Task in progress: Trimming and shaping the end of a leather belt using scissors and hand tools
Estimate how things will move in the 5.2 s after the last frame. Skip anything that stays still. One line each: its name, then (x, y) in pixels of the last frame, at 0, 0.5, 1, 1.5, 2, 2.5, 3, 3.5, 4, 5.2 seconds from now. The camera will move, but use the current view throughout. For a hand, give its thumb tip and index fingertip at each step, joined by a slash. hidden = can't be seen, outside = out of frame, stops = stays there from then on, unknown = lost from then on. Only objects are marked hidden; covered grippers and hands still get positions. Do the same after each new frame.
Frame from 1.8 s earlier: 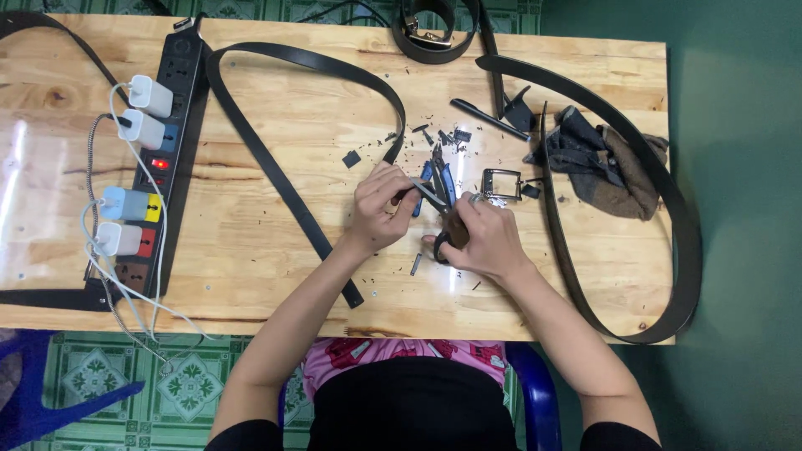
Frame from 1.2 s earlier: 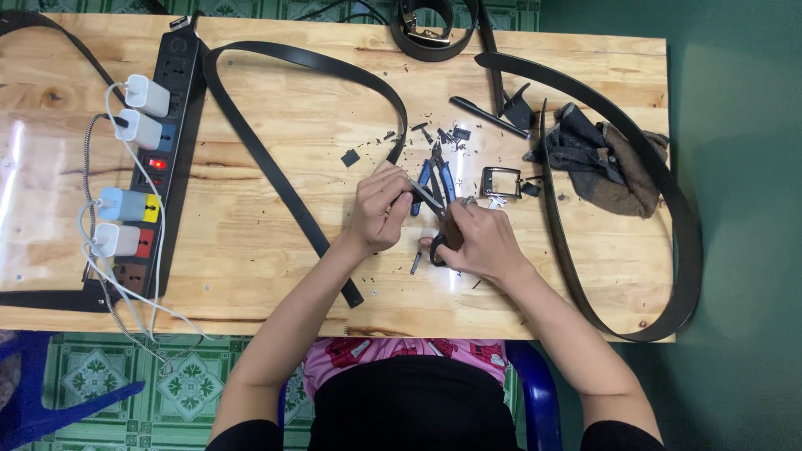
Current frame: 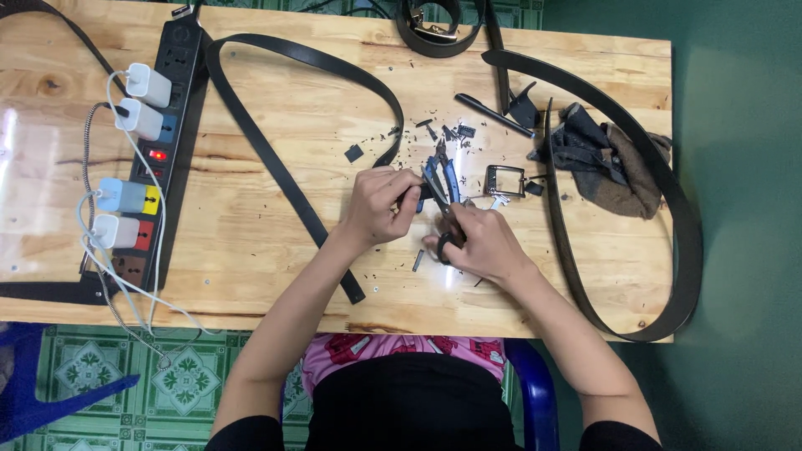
black-handled scissors: (449, 215) (448, 216) (449, 216) (455, 210) (465, 193) (457, 192) (449, 202) (447, 197) (446, 194) (453, 191)
left hand: (418, 184)/(417, 198) (423, 186)/(411, 203) (427, 187)/(414, 205) (433, 177)/(432, 190) (401, 156)/(399, 152) (420, 174)/(412, 155) (418, 187)/(404, 162) (421, 187)/(404, 165) (422, 188)/(409, 166) (422, 184)/(415, 158)
right hand: (432, 239)/(453, 230) (424, 247)/(457, 225) (429, 245)/(456, 230) (431, 236)/(457, 227) (445, 211)/(477, 184) (446, 203)/(473, 209) (433, 216)/(463, 220) (431, 214)/(465, 216) stops

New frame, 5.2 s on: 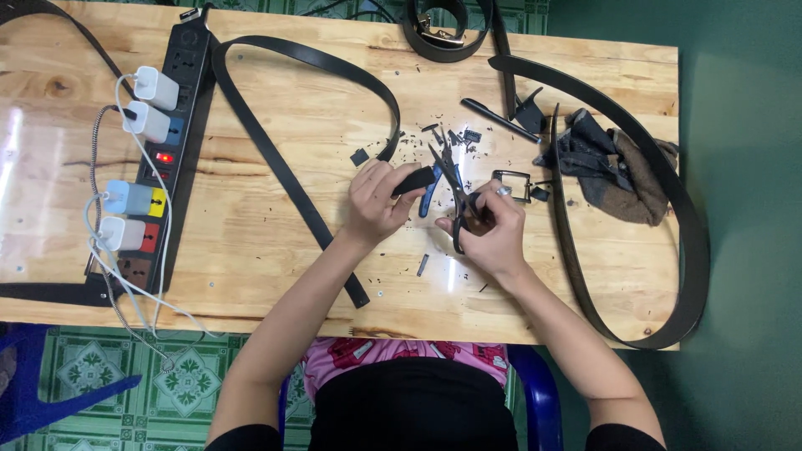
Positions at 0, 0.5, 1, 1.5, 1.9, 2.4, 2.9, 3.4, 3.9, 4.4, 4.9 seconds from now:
black leather belt strap without buckle: (262, 41) (265, 42) (268, 40) (270, 42) (268, 46) (272, 47) (274, 47) (275, 48) stops
left hand: (429, 190)/(421, 164) (427, 191)/(414, 172) (433, 191)/(419, 183) (426, 188)/(431, 180) stops
right hand: (438, 216)/(473, 220) (437, 219)/(474, 217) (445, 218)/(481, 214) (449, 224)/(483, 214) (452, 228)/(480, 219) (462, 227)/(483, 218) (443, 223)/(479, 217) (447, 220)/(478, 213) (443, 223)/(482, 216) (452, 231)/(482, 219) (455, 223)/(483, 217)

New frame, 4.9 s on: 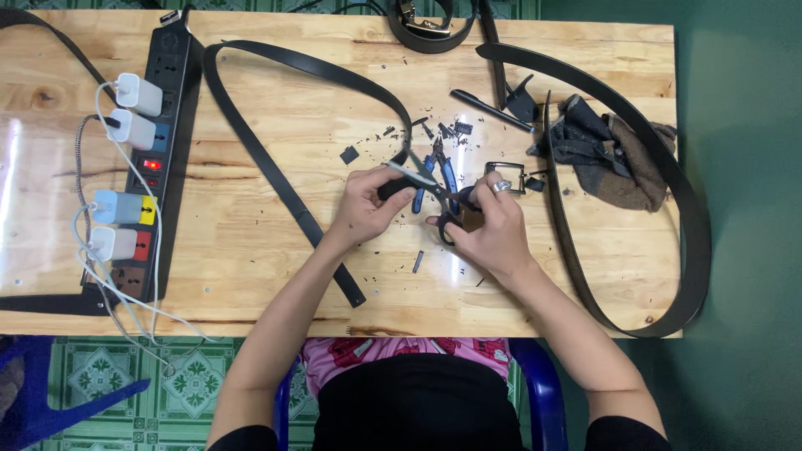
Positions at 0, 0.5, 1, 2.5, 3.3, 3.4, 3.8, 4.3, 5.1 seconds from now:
black leather belt strap without buckle: (254, 48) (251, 47) (251, 47) (239, 51) (244, 48) stops
left hand: (418, 184)/(418, 183) (405, 177)/(407, 184) (405, 175)/(407, 184) (409, 180)/(409, 187) (415, 184)/(406, 190) (416, 184)/(407, 189) (416, 186)/(407, 195) (414, 188)/(413, 195) (411, 193)/(417, 191)
right hand: (447, 218)/(475, 212) (441, 211)/(466, 219) (430, 216)/(453, 216) (459, 209)/(471, 204) (451, 217)/(470, 209) (453, 220)/(470, 214) (451, 222)/(467, 215) (452, 222)/(469, 216) (445, 229)/(465, 220)

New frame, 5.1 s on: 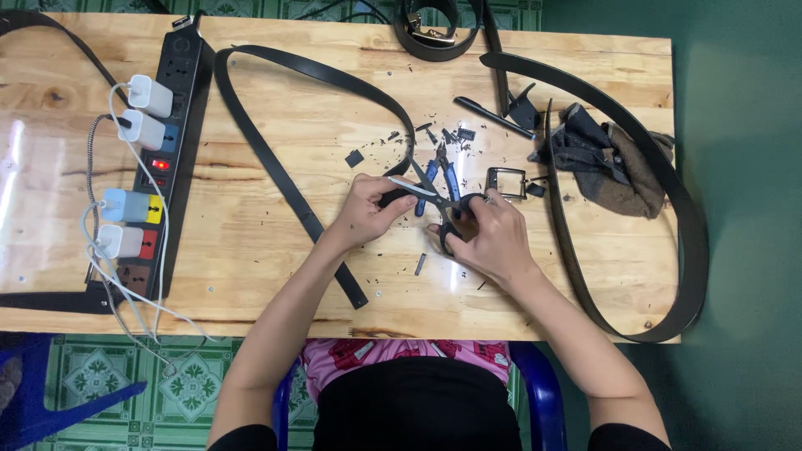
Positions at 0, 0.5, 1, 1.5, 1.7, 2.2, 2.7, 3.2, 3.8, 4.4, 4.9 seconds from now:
right hand: (448, 231)/(468, 223) (440, 230)/(467, 225) (443, 228)/(466, 224) (449, 228)/(466, 218) (449, 227)/(465, 216) (448, 229)/(465, 213) (444, 232)/(464, 209) (442, 235)/(465, 218) (444, 238)/(476, 232) stops

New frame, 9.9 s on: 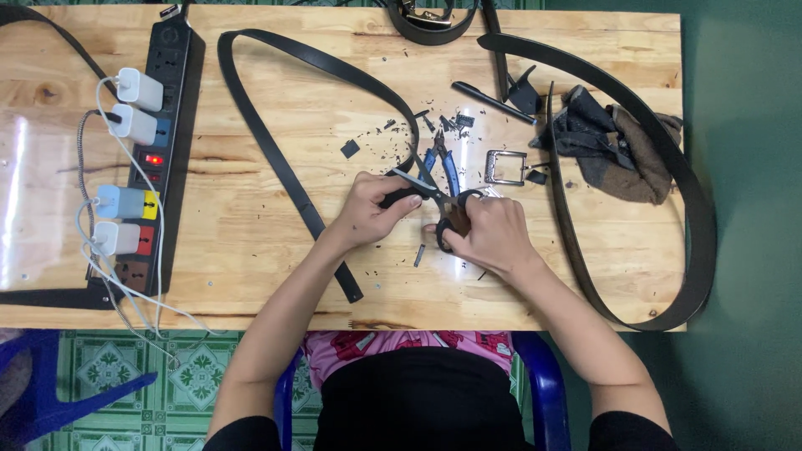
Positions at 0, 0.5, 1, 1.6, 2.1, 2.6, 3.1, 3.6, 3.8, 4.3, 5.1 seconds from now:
black leather belt strap without buckle: (263, 36) (260, 36) (261, 35) (263, 36) (250, 29) (243, 30) (241, 28) (232, 37) (223, 43) (183, 46) (122, 73)
black-handled scissors: (440, 197) (439, 199) (437, 195) (443, 193) (466, 184) (462, 178) (466, 163) (505, 179) (489, 176) (472, 176) (429, 216)
left hand: (420, 197)/(414, 200) (418, 193)/(420, 193) (415, 193)/(419, 188) (418, 191)/(422, 196) (411, 180)/(415, 174) (411, 176)/(412, 159) (422, 185)/(423, 176) (395, 170)/(394, 167) (380, 170)/(392, 158) (386, 178)/(392, 166) (359, 211)/(344, 208)
right hand: (439, 231)/(476, 225) (440, 239)/(470, 222) (437, 230)/(473, 221) (442, 223)/(467, 222) (437, 212)/(446, 209) (443, 202)/(450, 190) (463, 191)/(473, 190) (506, 198)/(527, 205) (503, 201)/(525, 198) (505, 190)/(513, 184) (394, 231)/(394, 220)

